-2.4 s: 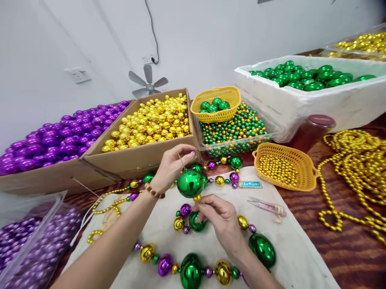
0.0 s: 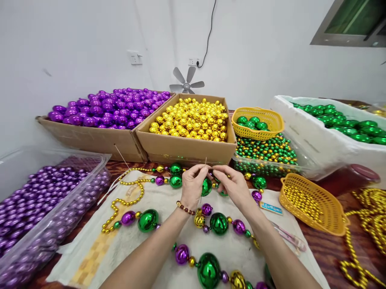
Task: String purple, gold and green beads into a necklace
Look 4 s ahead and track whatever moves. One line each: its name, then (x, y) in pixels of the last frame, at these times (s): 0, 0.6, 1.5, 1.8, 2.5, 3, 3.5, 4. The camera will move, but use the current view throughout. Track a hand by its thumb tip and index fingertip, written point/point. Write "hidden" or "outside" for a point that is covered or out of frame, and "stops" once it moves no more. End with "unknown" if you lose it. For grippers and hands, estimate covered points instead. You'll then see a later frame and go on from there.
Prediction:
purple, gold and green bead necklace: (202, 237) (210, 243) (212, 245) (215, 247) (190, 245) (179, 247) (177, 243) (179, 253)
long beading needle: (206, 164) (221, 170) (250, 123) (270, 103) (184, 151) (166, 154) (154, 156) (150, 145)
small purple bead: hidden hidden hidden hidden hidden (159, 200) (166, 203) (173, 205)
left hand: (207, 167)/(212, 168) (213, 183)/(216, 189) (210, 197)/(214, 199) (214, 190)/(218, 191) (170, 197)/(175, 192) (163, 188)/(166, 194) (153, 195)/(155, 200) (187, 205)/(191, 201)
right hand: (213, 173)/(210, 172) (227, 159)/(226, 162) (241, 145)/(237, 151) (260, 130)/(257, 139) (182, 167)/(179, 172) (165, 172)/(164, 177) (158, 182)/(156, 184) (156, 158)/(156, 165)

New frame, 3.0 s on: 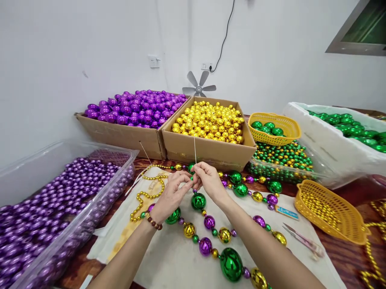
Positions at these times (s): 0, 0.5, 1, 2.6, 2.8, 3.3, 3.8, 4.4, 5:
long beading needle: (195, 151) (184, 153) (189, 142) (195, 151) (197, 152) (195, 152) (193, 139) (190, 150) (191, 167)
small purple bead: (195, 191) (199, 195) (203, 198) (197, 202) stops
left hand: (193, 182)/(194, 187) (180, 188)/(181, 193) (212, 199)/(215, 196) (129, 173)/(134, 173) (114, 167)/(121, 167) (153, 179)/(155, 175) (214, 200)/(217, 198) (189, 187)/(194, 182) (183, 198)/(185, 205)
right hand: (195, 167)/(192, 171) (188, 176)/(185, 177) (194, 153)/(193, 159) (202, 166)/(200, 171) (203, 167)/(201, 172) (202, 168)/(200, 173) (196, 150)/(194, 155) (194, 164)/(192, 169) (197, 188)/(196, 189)

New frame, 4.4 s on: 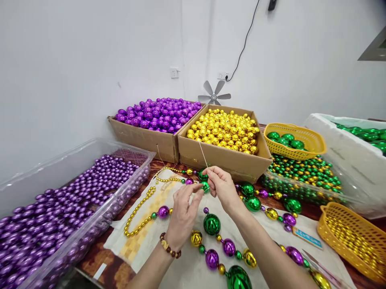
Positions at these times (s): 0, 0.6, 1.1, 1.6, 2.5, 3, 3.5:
purple, gold and green bead necklace: (223, 249) (218, 249) (215, 237) (214, 235) (214, 248) (214, 249) (214, 251)
long beading needle: (204, 156) (203, 173) (210, 183) (209, 186) (200, 193) (198, 198) (197, 197)
oval gold bead: hidden hidden hidden (189, 128) (184, 182) (182, 172) (184, 173)
left hand: (201, 192)/(206, 188) (194, 203)/(195, 210) (195, 132)/(193, 131) (196, 128)/(194, 124) (182, 178)/(184, 176) (178, 171)/(180, 170) (181, 172)/(182, 170)
right hand: (208, 170)/(204, 175) (208, 194)/(207, 195) (217, 202)/(213, 203) (216, 203)/(211, 207) (210, 210)/(205, 215) (208, 215)/(203, 220) (208, 216)/(204, 221)

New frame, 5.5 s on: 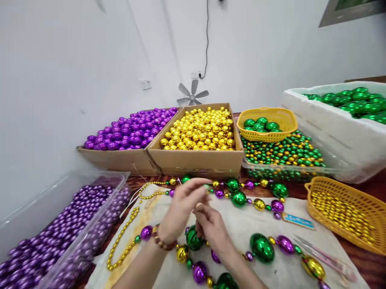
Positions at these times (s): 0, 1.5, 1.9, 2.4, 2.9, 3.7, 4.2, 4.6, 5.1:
purple, gold and green bead necklace: hidden (196, 262) (200, 263) (203, 264) (194, 258) (200, 259) (202, 259) (206, 259) (207, 259)
long beading needle: hidden (171, 200) (167, 183) (187, 175) (218, 165) hidden hidden hidden hidden
oval gold bead: hidden (179, 205) (183, 205) (184, 211) (183, 214) (175, 220) stops
small green bead: (208, 188) (170, 199) (178, 200) (188, 202) (180, 208) (169, 216) stops
left hand: (208, 190)/(212, 183) (161, 197)/(166, 194) (172, 190)/(176, 190) (185, 196)/(188, 199) (175, 201)/(179, 204) (157, 206)/(162, 209) (138, 212)/(143, 208) (143, 200)/(142, 199) (143, 198)/(140, 196)

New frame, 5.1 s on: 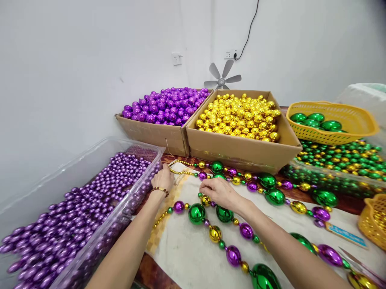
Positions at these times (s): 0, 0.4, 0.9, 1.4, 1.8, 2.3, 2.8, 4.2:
purple, gold and green bead necklace: (240, 242) (240, 242) (240, 241) (241, 242) (241, 239) (241, 241) (255, 255) outside
oval gold bead: (206, 200) (206, 200) (206, 200) (206, 200) (207, 200) (207, 200) (210, 204) (294, 230)
small green bead: (200, 195) (200, 195) (200, 195) (200, 195) (203, 193) (207, 192) (205, 202) hidden
left hand: (171, 173)/(168, 170) (169, 175)/(169, 175) (169, 174)/(165, 172) (169, 175)/(162, 170) (172, 166)/(172, 168) (175, 174)/(175, 177) (206, 191)/(202, 203) (183, 131)/(180, 133)
right hand: (204, 188)/(202, 194) (206, 189)/(204, 194) (207, 190)/(205, 195) (208, 191)/(206, 196) (206, 180)/(202, 184) (207, 183)/(203, 186) (205, 190)/(203, 198) (320, 207)/(296, 201)

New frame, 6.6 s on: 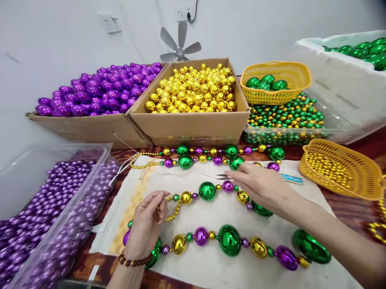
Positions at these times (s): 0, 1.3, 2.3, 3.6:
purple, gold and green bead necklace: (228, 217) (222, 222) (214, 230) (217, 233)
pink thread snips: (236, 177) hidden (305, 214) (305, 214)
oval gold bead: (186, 197) (186, 197) (190, 205) (190, 214)
small green bead: (176, 197) hidden (180, 202) (181, 206)
left hand: (165, 194)/(169, 194) (175, 189)/(179, 195) (166, 198)/(171, 195) (172, 193)/(177, 191)

